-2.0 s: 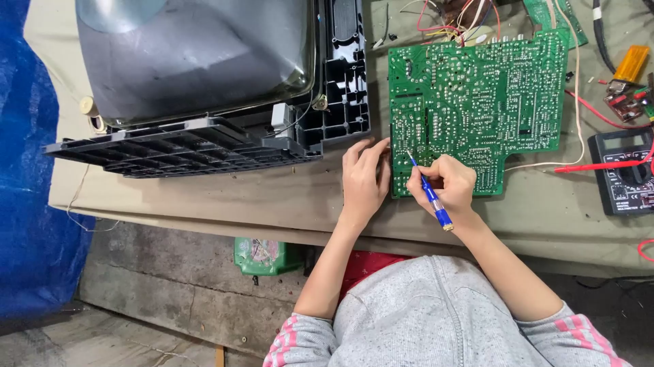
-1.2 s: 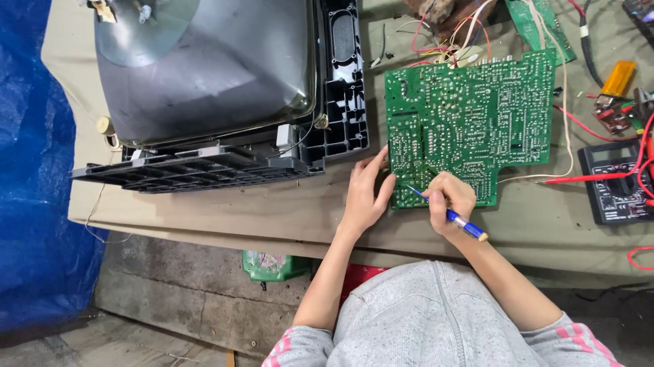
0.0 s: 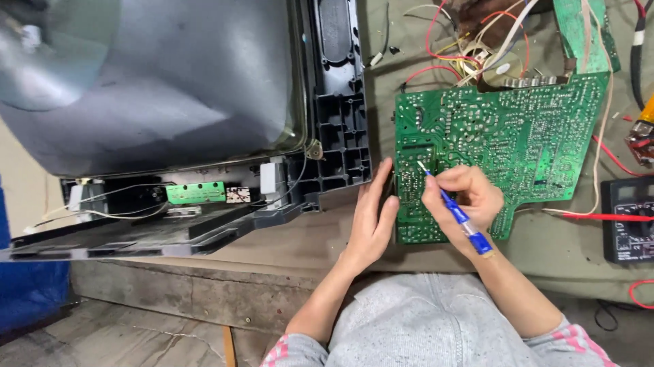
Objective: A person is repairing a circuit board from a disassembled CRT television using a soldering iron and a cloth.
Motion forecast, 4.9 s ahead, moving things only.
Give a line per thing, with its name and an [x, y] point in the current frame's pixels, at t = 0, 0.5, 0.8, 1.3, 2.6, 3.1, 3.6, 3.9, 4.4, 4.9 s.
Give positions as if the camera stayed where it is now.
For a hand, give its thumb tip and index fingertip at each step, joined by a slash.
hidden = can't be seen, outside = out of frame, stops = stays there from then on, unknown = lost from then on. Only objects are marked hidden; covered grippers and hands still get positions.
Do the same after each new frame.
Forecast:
blue tester screwdriver: [456, 211] [435, 210] [436, 205] [436, 210] [432, 211] [432, 213] [446, 191] [450, 189] [448, 194] [447, 198]
left hand: [393, 200]/[389, 162] [403, 187]/[393, 147] [399, 184]/[391, 146] [400, 179]/[390, 141] [422, 233]/[392, 168] [421, 228]/[393, 168] [419, 232]/[392, 168] [418, 234]/[391, 167] [420, 228]/[393, 166] [421, 228]/[393, 166]
right hand: [423, 180]/[441, 188] [415, 175]/[422, 191] [413, 172]/[420, 187] [414, 176]/[423, 191] [410, 179]/[419, 193] [411, 179]/[420, 190] [425, 163]/[436, 169] [428, 162]/[440, 172] [426, 159]/[435, 175] [427, 161]/[435, 177]

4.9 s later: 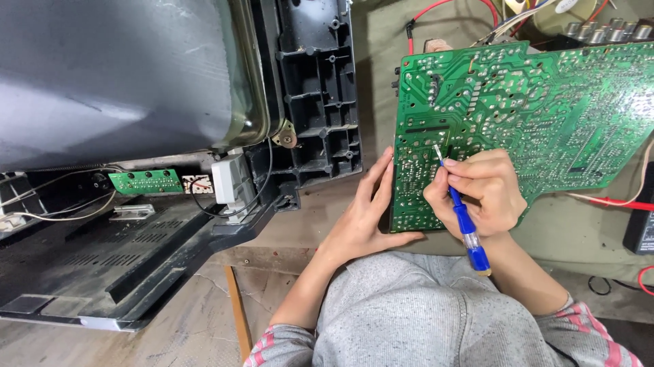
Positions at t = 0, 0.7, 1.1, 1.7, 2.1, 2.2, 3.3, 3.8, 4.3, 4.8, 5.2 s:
blue tester screwdriver: [463, 215] [469, 217] [472, 211] [474, 210] [466, 219] [464, 220] [462, 225] [462, 227] [464, 230] [473, 234] [480, 257]
right hand: [439, 161]/[449, 182] [443, 166]/[451, 186] [444, 161]/[452, 180] [446, 158]/[455, 179] [447, 165]/[452, 186] [446, 168]/[452, 188] [447, 168]/[452, 189] [445, 170]/[451, 190] [448, 169]/[451, 191] [451, 171]/[456, 191] [478, 204]/[460, 150]

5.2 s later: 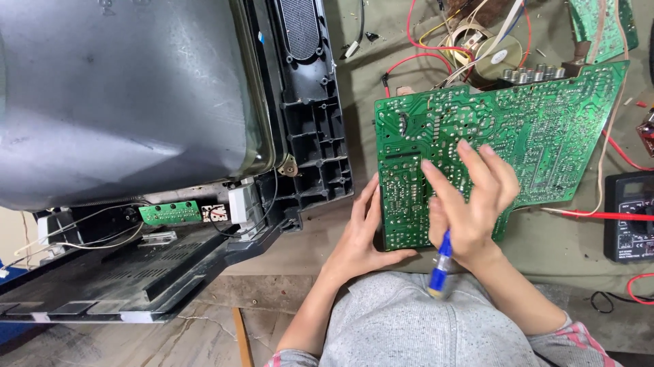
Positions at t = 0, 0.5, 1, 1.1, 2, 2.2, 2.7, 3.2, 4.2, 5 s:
blue tester screwdriver: [445, 250] [415, 247] [480, 275] [466, 255] [423, 222] [426, 224] [435, 224] stops
right hand: [436, 206]/[421, 166] [399, 196]/[407, 166] [455, 234]/[445, 234] [424, 213]/[429, 224] [414, 187]/[416, 201] [416, 187]/[418, 200] [417, 187]/[421, 201] [417, 188]/[422, 200] [419, 182]/[422, 196] [420, 182]/[424, 196]

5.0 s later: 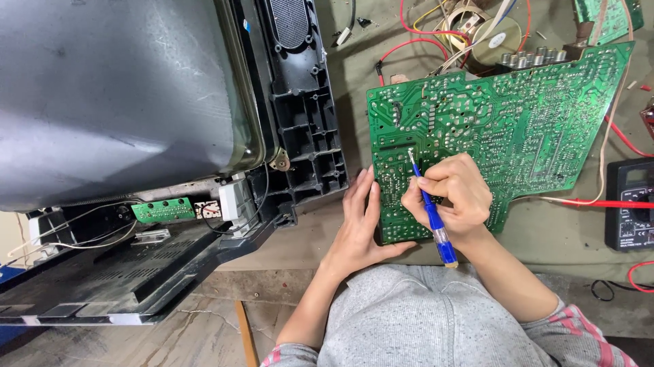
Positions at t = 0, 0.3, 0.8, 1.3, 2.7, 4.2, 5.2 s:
blue tester screwdriver: [432, 211] [436, 209] [436, 208] [437, 210] [434, 211] [446, 233] [447, 246]
left hand: [416, 243]/[378, 180] [417, 241]/[378, 180] [416, 241]/[378, 181] [416, 242]/[378, 180] [416, 241]/[377, 180] [416, 274]/[380, 204] [417, 279]/[378, 217]
right hand: [416, 173]/[420, 188] [419, 172]/[421, 186] [420, 172]/[422, 186] [419, 171]/[423, 186] [421, 172]/[423, 186] [430, 196]/[429, 212] [426, 213]/[431, 227]

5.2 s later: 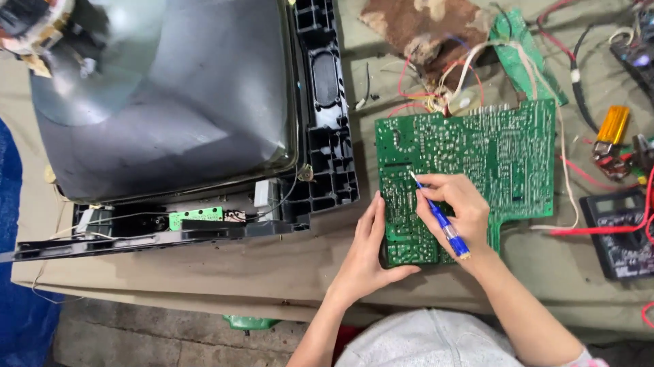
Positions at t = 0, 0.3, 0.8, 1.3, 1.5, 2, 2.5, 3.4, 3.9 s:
blue tester screwdriver: [439, 216] [446, 211] [452, 207] [449, 197] [446, 198] [448, 199] [452, 198] [448, 194] [447, 197]
left hand: [419, 273]/[381, 198] [420, 269]/[382, 196] [420, 265]/[384, 197] [412, 258]/[377, 194] stops
right hand: [419, 188]/[424, 198] [424, 180]/[431, 192] [422, 180]/[428, 187] [416, 175]/[420, 179] [415, 174]/[419, 180] [415, 177]/[424, 186] [415, 176]/[426, 186] [410, 173]/[416, 183] [408, 173]/[416, 184]

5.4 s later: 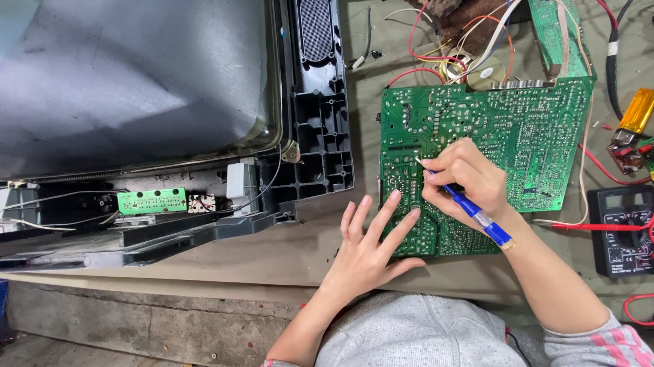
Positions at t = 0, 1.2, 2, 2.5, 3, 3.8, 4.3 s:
blue tester screwdriver: [465, 203] [468, 206] [471, 208] [471, 207] [480, 206] [494, 202] [491, 206]
left hand: [427, 261]/[420, 213] [427, 261]/[420, 213] [428, 260]/[422, 213] [430, 261]/[423, 213] [432, 270]/[424, 215] [469, 235]/[433, 158] [479, 232]/[434, 163]
right hand: [426, 168]/[431, 181] [430, 168]/[434, 183] [429, 172]/[435, 186] [433, 169]/[438, 185] [441, 167]/[445, 182] [451, 167]/[461, 173] [453, 169]/[460, 176]

